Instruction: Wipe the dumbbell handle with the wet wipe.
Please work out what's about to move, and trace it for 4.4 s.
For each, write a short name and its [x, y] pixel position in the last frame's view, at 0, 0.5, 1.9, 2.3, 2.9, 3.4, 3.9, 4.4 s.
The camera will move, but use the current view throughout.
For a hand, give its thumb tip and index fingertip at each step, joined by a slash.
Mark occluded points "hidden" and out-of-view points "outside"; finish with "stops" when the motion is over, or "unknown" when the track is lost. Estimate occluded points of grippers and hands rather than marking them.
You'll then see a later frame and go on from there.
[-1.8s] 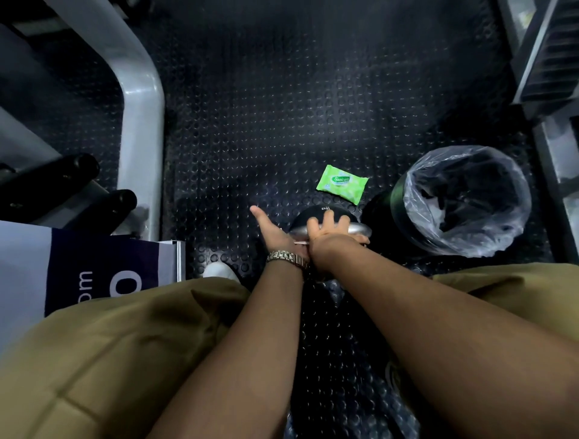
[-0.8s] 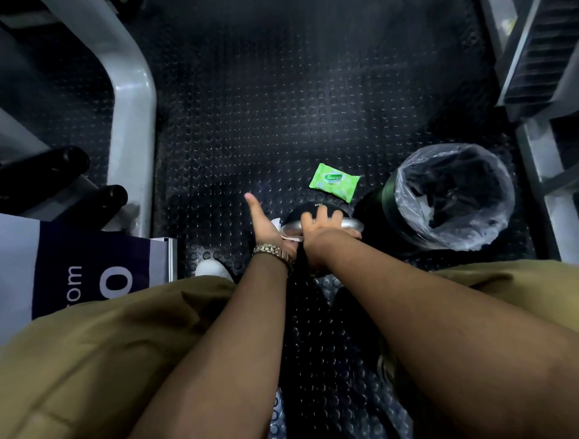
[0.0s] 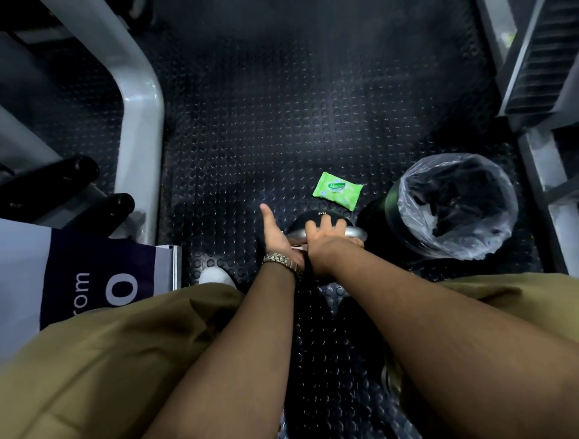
white wet wipe: [298, 247] [298, 254] [303, 244] [304, 243] [304, 250] [303, 245] [338, 236] [312, 229]
left hand: [269, 197]/[307, 223] [294, 244]/[290, 248] [305, 234]/[295, 234] [304, 234]/[298, 234] [303, 233]/[298, 235] [303, 233]/[296, 235] [295, 240]/[295, 226] [296, 235]/[293, 236]
right hand: [317, 280]/[312, 232] [312, 257]/[315, 226] [300, 250]/[296, 252] [300, 254]/[293, 253] [300, 254]/[295, 248] [294, 252]/[291, 244] [345, 231]/[342, 241] [318, 253]/[316, 221]

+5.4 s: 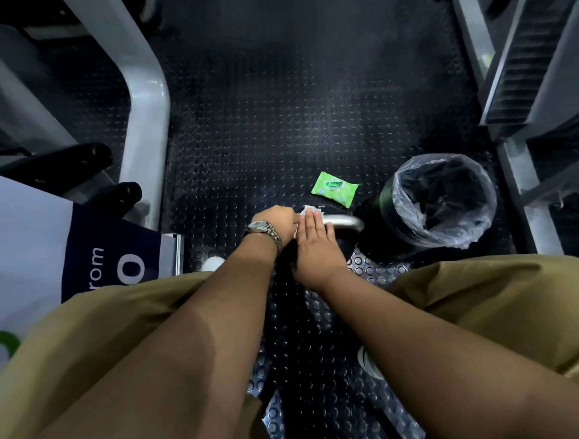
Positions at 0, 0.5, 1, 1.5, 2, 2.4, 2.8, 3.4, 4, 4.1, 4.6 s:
white wet wipe: [310, 214] [310, 219] [311, 213] [308, 216] [308, 216] [311, 219] [308, 216] [324, 216] [334, 215] [310, 214] [309, 214]
right hand: [298, 256]/[308, 214] [299, 260]/[314, 215] [296, 256]/[311, 211] [297, 255]/[309, 210] [299, 255]/[312, 209] [305, 254]/[319, 209] [297, 260]/[310, 214] [315, 252]/[336, 206] [311, 246]/[337, 206] [294, 252]/[315, 210] [294, 254]/[314, 207]

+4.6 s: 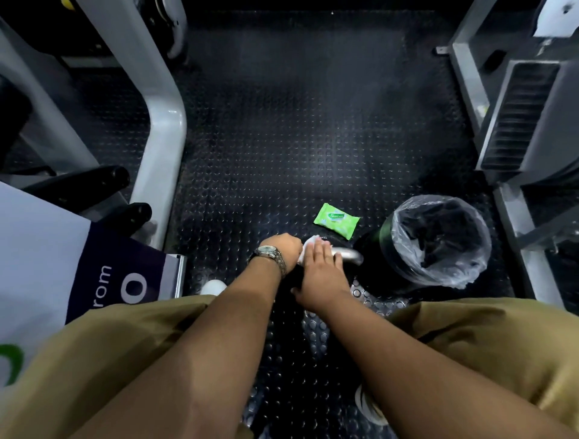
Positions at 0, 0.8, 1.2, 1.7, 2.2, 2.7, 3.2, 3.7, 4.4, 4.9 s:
white wet wipe: [310, 245] [326, 245] [310, 247] [324, 245] [325, 246] [333, 246] [333, 245] [310, 249] [312, 248] [324, 249]
right hand: [294, 284]/[316, 239] [312, 278]/[335, 238] [298, 285]/[319, 240] [311, 276]/[333, 237] [315, 279]/[337, 238] [319, 277]/[343, 236] [308, 278]/[336, 237] [297, 267]/[313, 252] [304, 272]/[321, 254] [329, 256]/[330, 250]

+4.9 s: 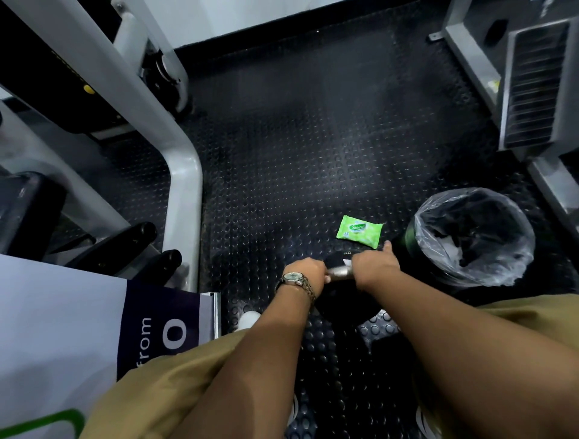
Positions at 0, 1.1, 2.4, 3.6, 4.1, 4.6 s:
white wet wipe: [348, 266] [329, 268] [334, 268] [346, 266] [352, 265] [356, 264]
right hand: [354, 273]/[355, 266] [326, 309]/[331, 278] [330, 301]/[339, 278] [339, 286]/[354, 271] [353, 280]/[359, 272] [360, 287]/[362, 273]

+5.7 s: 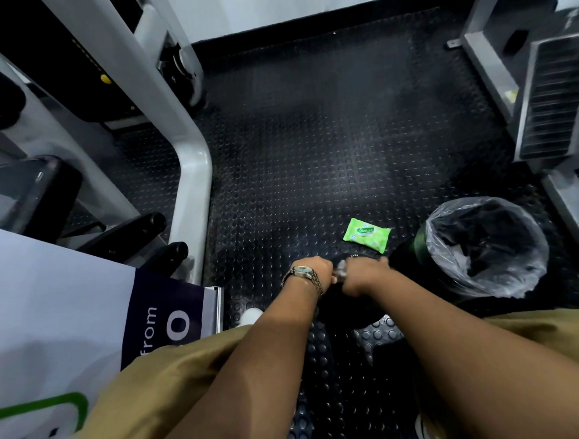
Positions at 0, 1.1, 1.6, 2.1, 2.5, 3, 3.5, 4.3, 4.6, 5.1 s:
white wet wipe: [341, 270] hidden [337, 258] [362, 278] [361, 278] [356, 282] [344, 280] [347, 282] [341, 282] [360, 283]
right hand: [344, 285]/[343, 277] [334, 275]/[335, 276] [351, 257]/[350, 269] [386, 282]/[380, 278] [370, 254]/[365, 256] [371, 238]/[356, 244] [362, 234]/[346, 249] [371, 229]/[354, 242] [368, 230]/[350, 246] [383, 230]/[366, 239]

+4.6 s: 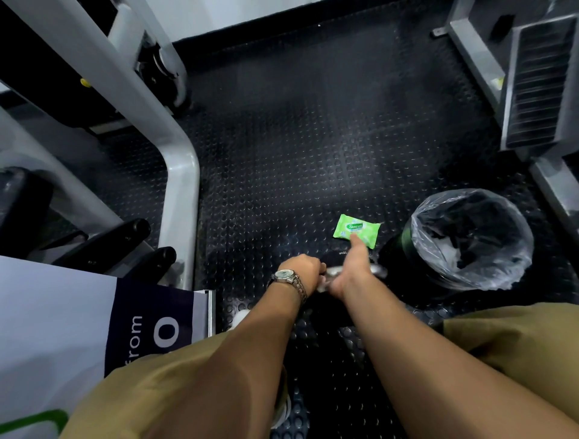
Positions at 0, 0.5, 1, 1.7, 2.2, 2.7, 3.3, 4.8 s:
white wet wipe: [326, 282] [346, 282] [345, 282] hidden hidden hidden [338, 280] [337, 279]
right hand: [351, 229]/[334, 245] [367, 227]/[351, 237] [370, 228]/[353, 245] [338, 236]/[321, 257] [333, 236]/[318, 260] [327, 235]/[311, 260] [363, 229]/[347, 249] [349, 235]/[334, 248]

